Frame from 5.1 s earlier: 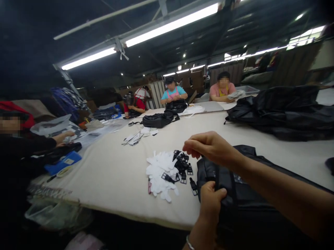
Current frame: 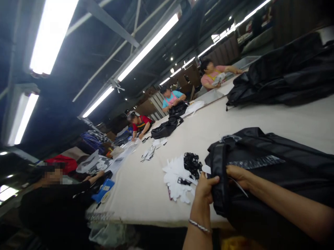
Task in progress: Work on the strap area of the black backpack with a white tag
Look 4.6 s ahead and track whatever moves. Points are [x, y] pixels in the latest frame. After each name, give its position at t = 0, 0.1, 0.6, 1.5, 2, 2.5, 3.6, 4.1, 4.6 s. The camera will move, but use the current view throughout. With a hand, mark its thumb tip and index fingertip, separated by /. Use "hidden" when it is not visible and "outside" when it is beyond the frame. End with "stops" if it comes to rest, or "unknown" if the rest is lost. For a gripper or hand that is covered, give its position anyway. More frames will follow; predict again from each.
black backpack: [271, 182] [282, 182] [300, 186] [298, 185] [284, 179] [277, 182] stops
white tag: [208, 170] [210, 172] [238, 181] [220, 173] [208, 168] [208, 170] [210, 171] [206, 172] [208, 174]
left hand: [222, 181]/[212, 171] [222, 180]/[213, 171] [222, 181]/[217, 172] [217, 180]/[215, 171] [217, 179]/[213, 167] [210, 173]/[206, 166] [208, 176]/[207, 167] [204, 173]/[206, 173] [203, 171]/[208, 176]
right hand: [217, 176]/[213, 174] [222, 179]/[216, 175] [229, 177]/[226, 175] [220, 171]/[216, 174] [212, 167]/[212, 170] [216, 172]/[215, 176] [213, 170]/[214, 173] [213, 172]/[213, 174] [212, 173]/[212, 174]

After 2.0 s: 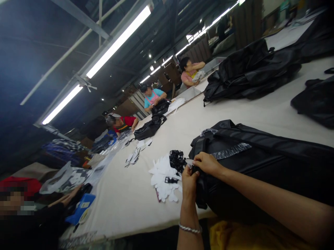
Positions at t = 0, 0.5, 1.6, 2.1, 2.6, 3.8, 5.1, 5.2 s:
black backpack: [256, 170] [261, 175] stops
white tag: [190, 163] [191, 165] [193, 166] [189, 167] [191, 168] [194, 169] [199, 170] [198, 168]
left hand: [199, 172]/[195, 161] [193, 167]/[189, 161] [191, 171]/[189, 162] [188, 168]/[189, 168] [187, 166]/[191, 170] [188, 169]/[193, 170] [193, 167]/[195, 169] [194, 167]/[195, 169]
right hand: [194, 162]/[195, 164] [198, 165]/[198, 169] [195, 164]/[196, 167] [196, 166]/[195, 168] [194, 167]/[194, 168] [195, 167]/[198, 173] [202, 168]/[203, 173] [203, 168]/[202, 172]

